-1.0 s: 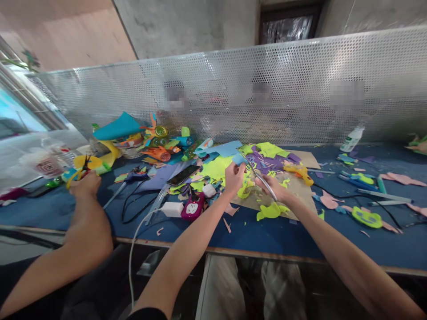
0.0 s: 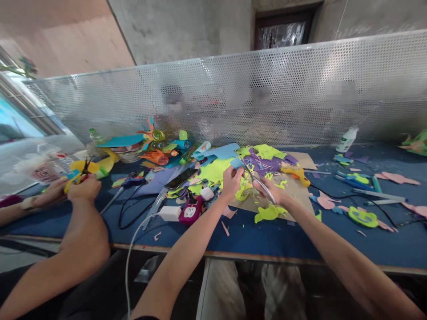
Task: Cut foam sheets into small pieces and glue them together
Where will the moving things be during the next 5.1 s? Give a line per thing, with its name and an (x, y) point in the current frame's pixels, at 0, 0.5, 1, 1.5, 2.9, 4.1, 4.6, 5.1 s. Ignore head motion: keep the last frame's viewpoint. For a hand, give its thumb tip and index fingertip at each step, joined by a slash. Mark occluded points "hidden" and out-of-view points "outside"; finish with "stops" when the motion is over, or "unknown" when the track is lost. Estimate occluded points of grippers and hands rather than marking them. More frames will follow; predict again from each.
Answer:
silver metal scissors: (256, 180) (256, 180) (258, 178) (275, 162) (275, 164) (259, 180) stops
small light blue foam piece: (237, 164) (236, 164) (238, 163) (251, 168) (253, 169) (236, 163) stops
left hand: (243, 168)/(243, 177) (242, 167)/(243, 177) (244, 167)/(242, 177) (255, 175)/(252, 181) (248, 167)/(248, 174) (242, 166)/(243, 176) (244, 168)/(244, 177) (244, 169)/(243, 177)
right hand: (250, 187)/(261, 190) (251, 185)/(263, 191) (252, 180)/(265, 187) (261, 171)/(263, 174) (259, 173)/(265, 171) (253, 184)/(261, 185) (252, 188)/(261, 189) (253, 186)/(257, 189)

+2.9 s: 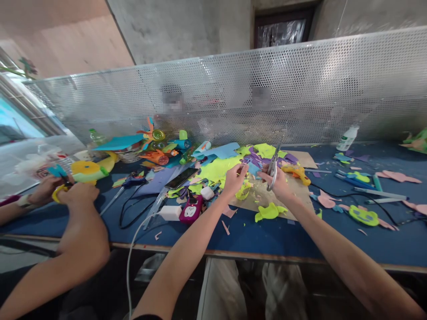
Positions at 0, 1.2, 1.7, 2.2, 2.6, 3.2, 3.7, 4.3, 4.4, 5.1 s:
silver metal scissors: (275, 163) (259, 179) stops
small light blue foam piece: (253, 168) (236, 162) (238, 162) (239, 162) (239, 162) (240, 164) stops
right hand: (259, 172)/(265, 170) (253, 183)/(262, 184) (252, 187)/(261, 188) (253, 185)/(258, 188) (253, 185)/(261, 188) stops

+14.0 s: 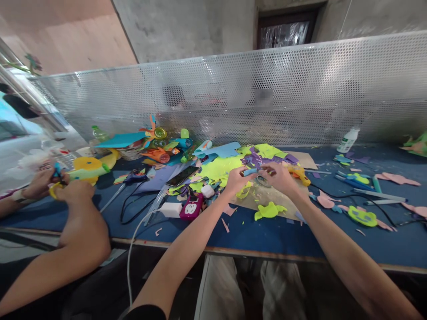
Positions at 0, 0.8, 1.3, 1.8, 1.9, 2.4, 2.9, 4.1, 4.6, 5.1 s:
small light blue foam piece: (250, 172) (253, 169) (256, 170) (256, 170) (256, 170) (257, 169) (257, 168) (254, 168) (249, 167) (238, 165)
left hand: (258, 174)/(250, 178) (252, 169)/(252, 168) (254, 171)/(255, 171) (254, 173)/(257, 172) (254, 173)/(257, 172) (258, 173)/(256, 174) (256, 171)/(256, 169) (256, 172)/(256, 174) (251, 167)/(252, 174) (240, 162)/(241, 167)

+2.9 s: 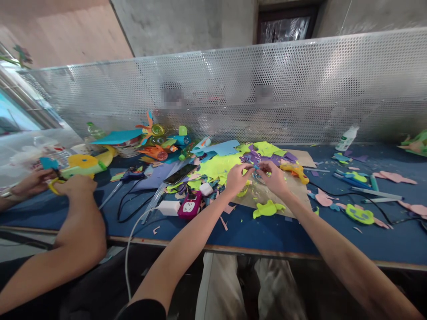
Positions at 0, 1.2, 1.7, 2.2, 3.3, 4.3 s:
small light blue foam piece: (256, 166) (253, 167) (247, 165) (237, 163) (239, 162) (243, 163)
left hand: (254, 169)/(255, 167) (255, 170)/(255, 172) (250, 166)/(251, 172) (238, 161)/(240, 165) (243, 160)/(244, 168) (247, 163)/(247, 170)
right hand: (259, 170)/(259, 166) (258, 170)/(257, 172) (263, 178)/(266, 171) unknown

